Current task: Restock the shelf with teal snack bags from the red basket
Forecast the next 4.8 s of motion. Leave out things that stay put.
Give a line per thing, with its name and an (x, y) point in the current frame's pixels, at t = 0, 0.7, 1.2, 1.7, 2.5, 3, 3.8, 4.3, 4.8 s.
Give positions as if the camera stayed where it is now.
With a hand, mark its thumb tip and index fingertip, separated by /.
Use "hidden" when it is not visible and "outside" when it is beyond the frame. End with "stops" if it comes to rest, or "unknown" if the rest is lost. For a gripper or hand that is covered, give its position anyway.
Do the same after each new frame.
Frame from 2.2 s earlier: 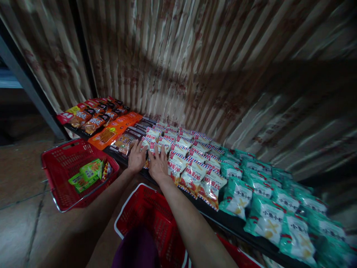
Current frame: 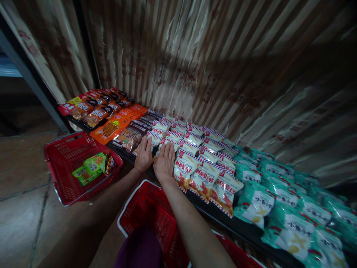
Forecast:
left hand: (149, 149)/(150, 138) (152, 149)/(149, 138) (152, 150)/(150, 138) (154, 150)/(153, 139) (153, 150)/(150, 138) (154, 150)/(151, 139) (157, 152)/(157, 141) (158, 152)/(157, 140) (183, 176)/(183, 162)
right hand: (161, 156)/(164, 144) (162, 136)/(163, 138) (163, 138)/(162, 140) (163, 146)/(165, 136) (161, 162)/(163, 150) (164, 172)/(164, 156) (174, 173)/(179, 161) (175, 174)/(180, 161) (193, 181)/(202, 169)

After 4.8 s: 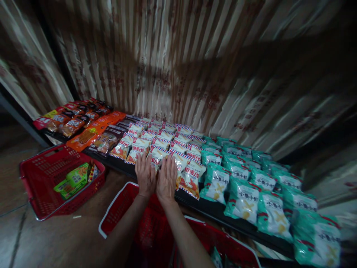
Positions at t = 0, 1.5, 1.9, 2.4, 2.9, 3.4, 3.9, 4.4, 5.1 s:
left hand: (151, 166)/(151, 154) (157, 168)/(153, 158) (164, 172)/(165, 161) (166, 172)/(166, 162) (170, 174)/(166, 162) (170, 173)/(166, 161) (172, 174)/(168, 162) stops
right hand: (161, 170)/(165, 158) (169, 181)/(167, 168) (169, 180)/(167, 168) (180, 186)/(181, 171) (189, 188)/(189, 173) (188, 187)/(188, 173) (188, 187)/(188, 172) (187, 187)/(188, 172) (191, 193)/(193, 177)

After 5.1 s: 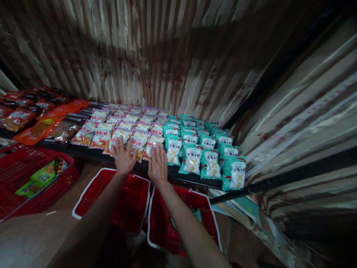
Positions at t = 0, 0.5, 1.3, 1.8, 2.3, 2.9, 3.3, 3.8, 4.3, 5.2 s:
left hand: (136, 149)/(132, 139) (165, 158)/(167, 146) (173, 162)/(176, 149) (171, 162)/(175, 150) (170, 161)/(176, 149) (171, 161)/(175, 149) (174, 162)/(176, 149) (195, 177)/(203, 166) (214, 182)/(212, 168) (219, 176)/(215, 162)
right hand: (152, 160)/(153, 147) (190, 162)/(195, 151) (186, 162)/(193, 150) (187, 161)/(193, 150) (189, 160)/(194, 149) (187, 161)/(193, 149) (189, 164)/(194, 152) (206, 175)/(213, 163) (223, 181)/(232, 170) (226, 178)/(238, 169)

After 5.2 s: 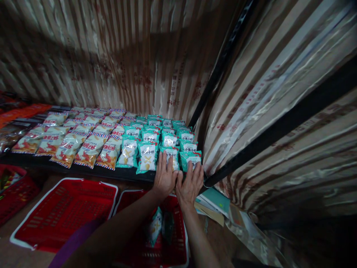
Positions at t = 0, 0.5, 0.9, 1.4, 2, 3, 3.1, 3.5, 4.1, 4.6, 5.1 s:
left hand: (175, 171)/(172, 157) (174, 168)/(173, 154) (168, 163)/(173, 151) (167, 163)/(176, 155) (167, 164)/(176, 156) (168, 164)/(177, 158) (168, 164)/(177, 158) (168, 163)/(177, 159) (171, 165)/(177, 157) (170, 166)/(179, 157) (171, 171)/(179, 165)

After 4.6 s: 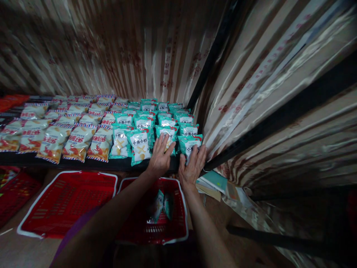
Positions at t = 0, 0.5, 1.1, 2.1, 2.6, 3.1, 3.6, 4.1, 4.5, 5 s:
teal snack bag: (168, 206) (168, 206) (168, 206) (167, 199) (162, 203) (162, 205) (153, 225) (141, 212) (148, 221) (143, 205)
teal snack bag: (157, 206) (157, 206) (157, 206) hidden hidden (148, 212) (131, 252) (109, 240) outside outside
left hand: (168, 154)/(176, 144) (169, 159)/(177, 153) (162, 193)/(169, 187) unknown
right hand: (183, 156)/(197, 146) (178, 163)/(187, 149) (163, 192)/(160, 176) (169, 201)/(171, 194) (170, 198)/(168, 198) (172, 191)/(170, 192) (167, 194)/(168, 191) (156, 188)/(159, 187) (161, 191)/(164, 192) (155, 205)/(154, 206)

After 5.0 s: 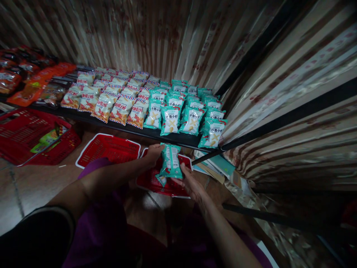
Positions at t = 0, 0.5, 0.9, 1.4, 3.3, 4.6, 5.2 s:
teal snack bag: (172, 162) (174, 160) (175, 163) (169, 164) (191, 154) (191, 162) (192, 163)
right hand: (180, 164)/(177, 166) (170, 173)/(175, 176) (173, 176)/(175, 175) (169, 178)/(173, 178) (211, 163)/(206, 163) (205, 152)/(205, 154) (206, 152)/(204, 153)

